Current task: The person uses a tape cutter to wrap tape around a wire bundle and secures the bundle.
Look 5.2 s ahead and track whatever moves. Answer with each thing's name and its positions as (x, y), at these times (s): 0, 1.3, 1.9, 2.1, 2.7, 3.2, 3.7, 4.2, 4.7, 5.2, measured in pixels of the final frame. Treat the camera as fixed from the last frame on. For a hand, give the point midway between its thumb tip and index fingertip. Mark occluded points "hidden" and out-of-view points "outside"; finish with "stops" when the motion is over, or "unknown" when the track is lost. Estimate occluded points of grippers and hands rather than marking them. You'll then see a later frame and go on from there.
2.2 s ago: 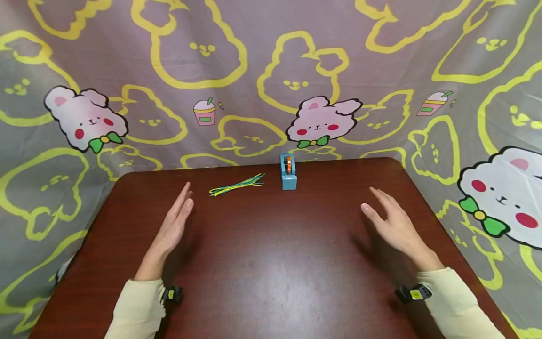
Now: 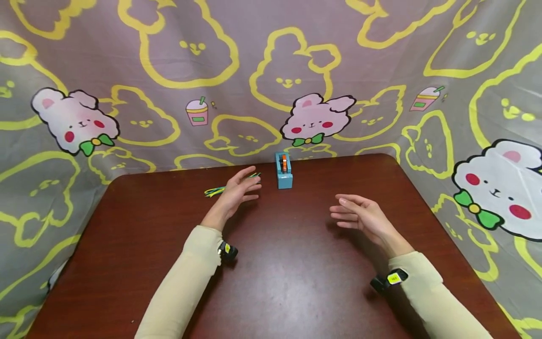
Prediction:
left hand: (256, 173) (280, 167) stops
right hand: (339, 200) (307, 179) (293, 173) (289, 174) stops

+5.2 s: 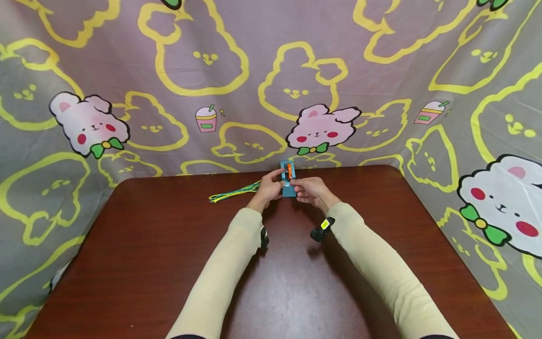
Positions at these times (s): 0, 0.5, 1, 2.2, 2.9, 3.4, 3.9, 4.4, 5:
right hand: (291, 183) (291, 185) (291, 186) (291, 191) (291, 194) (293, 195) (293, 197) (294, 200) (293, 203)

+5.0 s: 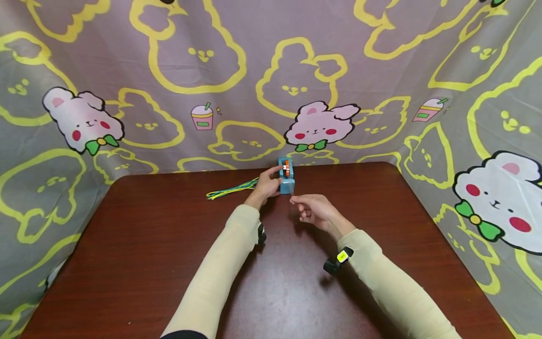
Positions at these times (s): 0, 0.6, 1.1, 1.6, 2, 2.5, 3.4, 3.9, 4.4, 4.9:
translucent tape strip: (291, 187) (292, 190) (293, 191) (294, 193) (294, 195) (293, 197) (293, 199) (293, 202) (294, 205) (295, 206)
right hand: (291, 200) (294, 203) (294, 206) (295, 210) (296, 212) (295, 215) (295, 221) (295, 227) (297, 231) (299, 233)

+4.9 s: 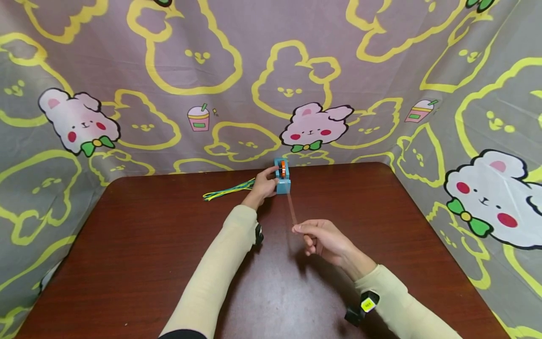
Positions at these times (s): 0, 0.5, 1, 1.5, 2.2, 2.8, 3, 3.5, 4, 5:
left hand: (278, 172) (278, 173) (278, 172) (278, 173) (276, 173) (254, 168) (243, 169) (229, 175) (229, 181) (230, 188)
right hand: (294, 231) (295, 236) (296, 240) (297, 244) (301, 245) stops

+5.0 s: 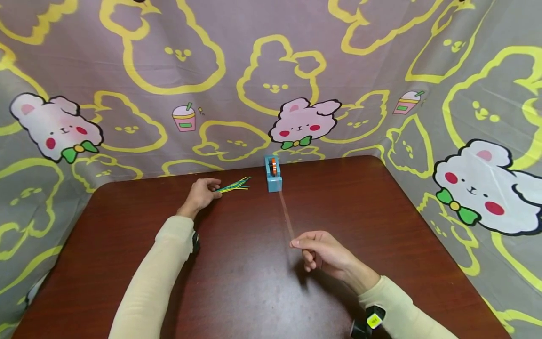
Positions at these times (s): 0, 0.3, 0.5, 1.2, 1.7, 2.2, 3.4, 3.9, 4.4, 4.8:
green and yellow wire bundle: (226, 188) (226, 188) (226, 188) (228, 187) (228, 187) (228, 186) (226, 189) (226, 191) (226, 193) (231, 199)
left hand: (220, 188) (220, 189) (221, 190) (221, 192) (223, 193) (221, 194) (218, 196) (218, 198) (220, 198) (225, 205)

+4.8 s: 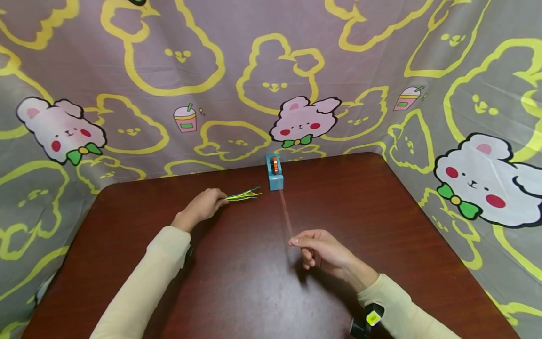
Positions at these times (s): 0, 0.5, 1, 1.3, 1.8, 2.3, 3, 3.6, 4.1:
green and yellow wire bundle: (233, 198) (244, 207) (263, 213) (275, 218) (286, 225) (293, 230) stops
left hand: (227, 203) (239, 212) (256, 220) (268, 223) (280, 230) (285, 237) stops

